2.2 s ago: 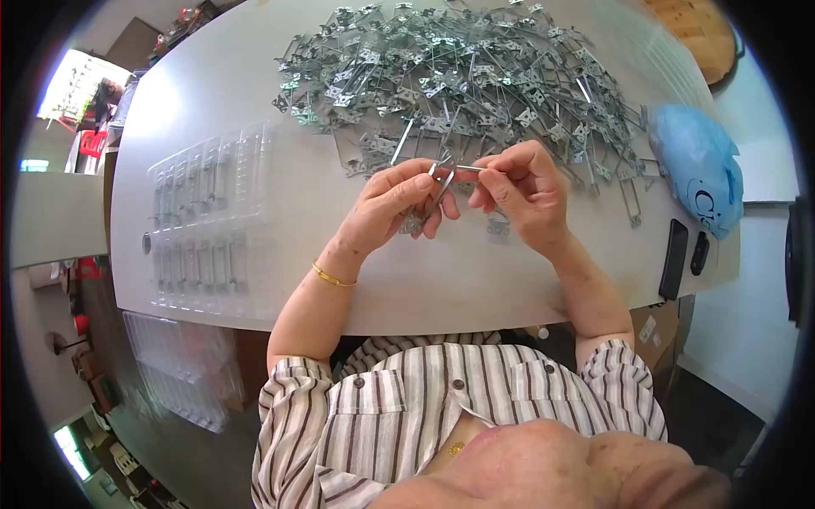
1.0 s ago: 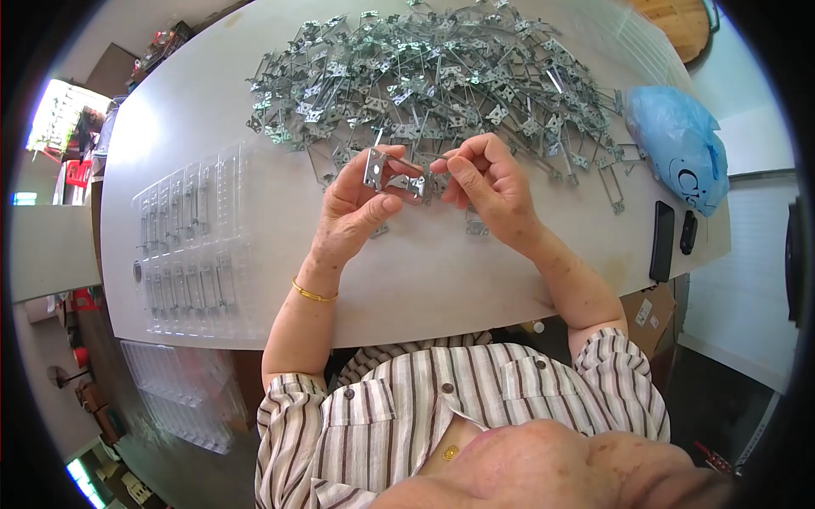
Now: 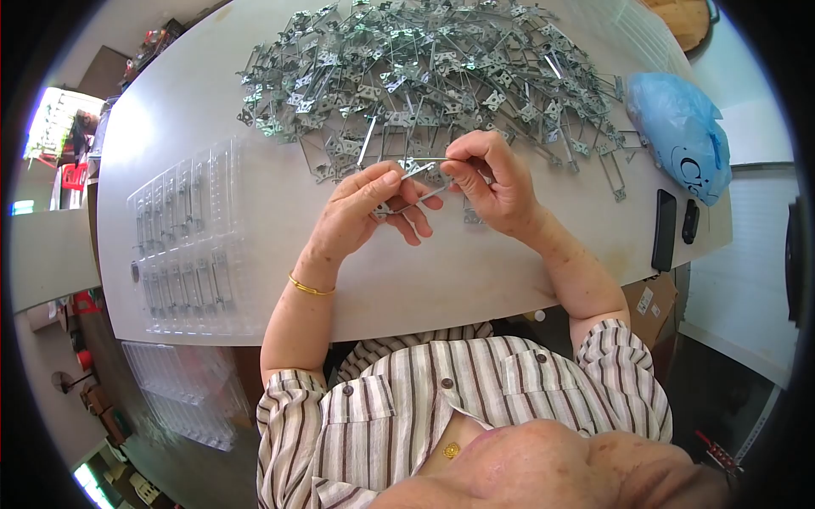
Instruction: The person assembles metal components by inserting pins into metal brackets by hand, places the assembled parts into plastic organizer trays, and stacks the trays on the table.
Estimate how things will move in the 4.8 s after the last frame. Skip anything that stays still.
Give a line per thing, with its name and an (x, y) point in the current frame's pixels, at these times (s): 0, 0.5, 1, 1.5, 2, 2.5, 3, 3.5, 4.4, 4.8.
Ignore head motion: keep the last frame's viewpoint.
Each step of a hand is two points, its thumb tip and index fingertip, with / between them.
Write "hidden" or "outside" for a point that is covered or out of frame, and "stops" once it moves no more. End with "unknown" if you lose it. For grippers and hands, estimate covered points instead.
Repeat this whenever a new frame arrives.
metal bracket with hinged plates: (410, 191) (404, 181) (410, 175) (417, 176) (415, 195) (392, 177) (396, 174) (408, 170) (400, 169) (413, 170)
thin metal pin tool: (433, 159) (444, 140) (451, 145) (441, 146) (438, 154) (443, 143) (433, 155) (432, 150) (434, 161) (430, 161)
left hand: (389, 170)/(410, 195) (389, 171)/(413, 170) (399, 179)/(414, 178) (412, 189)/(419, 192) (424, 209)/(424, 207) (378, 159)/(399, 184) (386, 164)/(404, 187) (404, 180)/(407, 200) (387, 164)/(402, 187) (406, 181)/(410, 198)
right hand: (448, 168)/(456, 158) (458, 149)/(468, 144) (457, 151)/(470, 159) (450, 151)/(451, 156) (446, 161)/(447, 164) (448, 153)/(449, 155) (440, 164)/(441, 160) (447, 149)/(429, 151) (443, 166)/(441, 166) (436, 168)/(435, 176)

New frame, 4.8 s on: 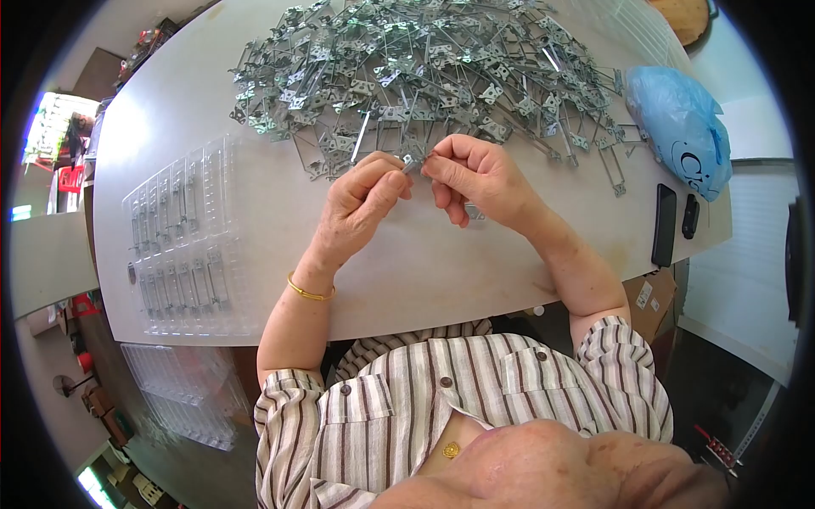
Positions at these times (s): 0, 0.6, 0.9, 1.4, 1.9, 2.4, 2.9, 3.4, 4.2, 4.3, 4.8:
metal bracket with hinged plates: (407, 165) (411, 182) (415, 182) (395, 171) (417, 168) (383, 149) (212, 154) (194, 203) (211, 187) stops
thin metal pin tool: (425, 157) (450, 130) (442, 139) (447, 135) (426, 169) (426, 165) (417, 177) (406, 187) (408, 192) (408, 192) (419, 177)
left hand: (400, 177)/(405, 195) (407, 189)/(407, 189) (412, 200)/(404, 191) (376, 165)/(368, 159) (401, 176)/(400, 189) (377, 156)/(372, 172) (209, 188)/(206, 198) (186, 225)/(182, 232) (197, 214)/(193, 220) stops
right hand: (432, 163)/(430, 171) (452, 136)/(448, 142) (448, 147)/(444, 150) (446, 154)/(451, 143) (429, 177)/(435, 167) (433, 166)/(433, 155) (427, 178)/(428, 170) (414, 189)/(414, 181) (411, 195)/(411, 187) (411, 195)/(411, 187) (422, 180)/(422, 173)

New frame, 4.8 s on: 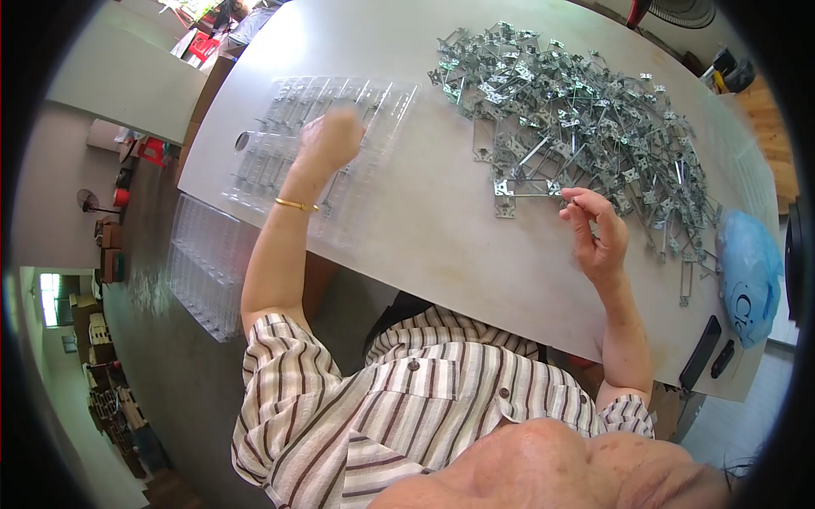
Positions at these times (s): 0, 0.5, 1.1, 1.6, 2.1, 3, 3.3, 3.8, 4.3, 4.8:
thin metal pin tool: (572, 202) (619, 211) (636, 255) (620, 256) (621, 249) (621, 251) (621, 251) (619, 248) (624, 265) (616, 260)
left hand: (363, 126)/(346, 131) (451, 225)/(427, 238) (441, 236)/(422, 248) (445, 238)/(422, 248) (448, 239)/(426, 249) (456, 237)/(430, 251) (461, 238)/(432, 253) (460, 239)/(431, 254) (453, 240)/(426, 258) (525, 259)/(517, 257)
right hand: (572, 206)/(576, 200) (616, 218)/(620, 212) (630, 261)/(634, 260) (620, 261)/(624, 259) (620, 258)/(625, 256) (617, 260)/(624, 258) (618, 260)/(626, 261) (616, 259)/(624, 259) (623, 273)/(630, 272) (614, 272)/(622, 274)

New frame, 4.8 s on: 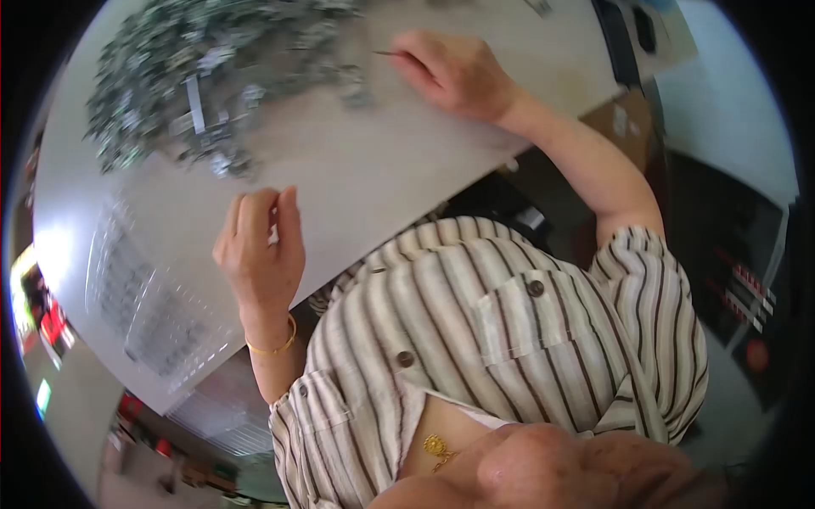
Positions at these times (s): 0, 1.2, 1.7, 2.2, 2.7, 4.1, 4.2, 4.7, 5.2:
metal bracket with hinged plates: (223, 158) (223, 158) (223, 158) (223, 158) (223, 158) (226, 141) (219, 139) (219, 135) (224, 126)
thin metal pin tool: (385, 53) (360, 49) (359, 50) (355, 51) (354, 52) (274, 37) (232, 42) (221, 85) (223, 94)
left hand: (288, 192)/(279, 204) (478, 209)/(504, 195) (475, 212)/(483, 205) (490, 206)/(503, 197) (412, 178)/(408, 169) (186, 132)/(210, 143) (181, 138)/(202, 145) (183, 148)/(197, 120) (203, 149)/(209, 109)
right hand: (399, 65)/(410, 56) (374, 57)/(384, 51) (372, 56)/(383, 50) (368, 57)/(380, 51) (368, 59)/(373, 51) (287, 44)/(285, 36) (248, 48)/(245, 44) (238, 85)/(233, 79) (239, 93)/(235, 85)

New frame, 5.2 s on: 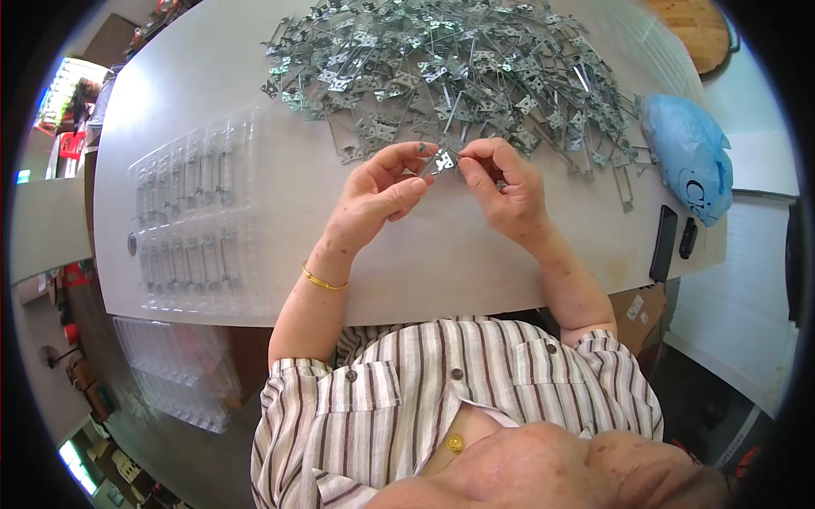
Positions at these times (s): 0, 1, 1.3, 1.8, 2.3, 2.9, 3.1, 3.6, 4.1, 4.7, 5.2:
metal bracket with hinged plates: (425, 168) (434, 184) (440, 204) (409, 181) (421, 172) (430, 192) (438, 201) (419, 189) (394, 190) (405, 194) (404, 188)
thin metal pin tool: (453, 154) (444, 170) (453, 150) (436, 161) (440, 164) (452, 170) (455, 175) (468, 160) (464, 183) (470, 189) (462, 184)
left hand: (422, 179)/(429, 149) (441, 211)/(437, 179) (445, 220)/(448, 194) (397, 159)/(419, 162) (410, 174)/(425, 163) (436, 206)/(449, 188) (449, 218)/(457, 199) (427, 186)/(445, 181) (424, 193)/(422, 163) (441, 204)/(433, 171) (431, 190)/(437, 170)
right hand: (464, 165)/(466, 157) (451, 171)/(456, 177) (459, 151)/(464, 160) (449, 166)/(448, 158) (451, 174)/(450, 166) (459, 174)/(449, 183) (459, 174)/(459, 185) (473, 166)/(471, 168) (472, 198)/(468, 198) stops

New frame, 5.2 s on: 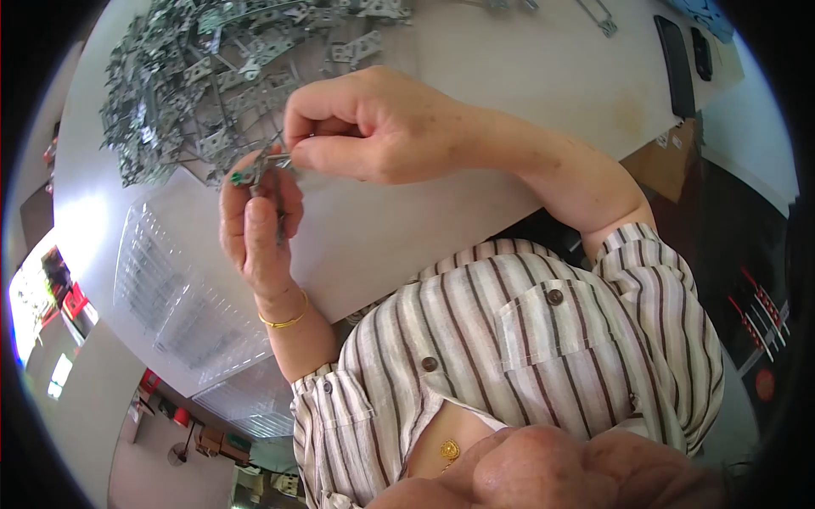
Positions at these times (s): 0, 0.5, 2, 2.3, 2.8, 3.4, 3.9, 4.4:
metal bracket with hinged plates: (261, 186) (269, 181) (241, 204) (256, 190) (279, 192) (267, 176) (267, 170) (278, 171)
thin metal pin tool: (283, 157) (280, 162) (274, 116) (273, 101) (271, 128) (273, 127) (272, 132) (266, 136)
left hand: (251, 201)/(270, 146) (267, 198)/(272, 148) (260, 236)/(208, 196) (261, 250)/(233, 158) (242, 207)/(275, 201) (257, 204)/(269, 182) (271, 197)/(273, 185) (294, 196)/(289, 184)
right hand: (307, 163)/(312, 159) (303, 165)/(309, 164) (286, 133)/(295, 122) (292, 123)/(294, 103) (295, 138)/(291, 124) (298, 134)/(302, 125) (299, 138)/(303, 129) (280, 143)/(292, 141)

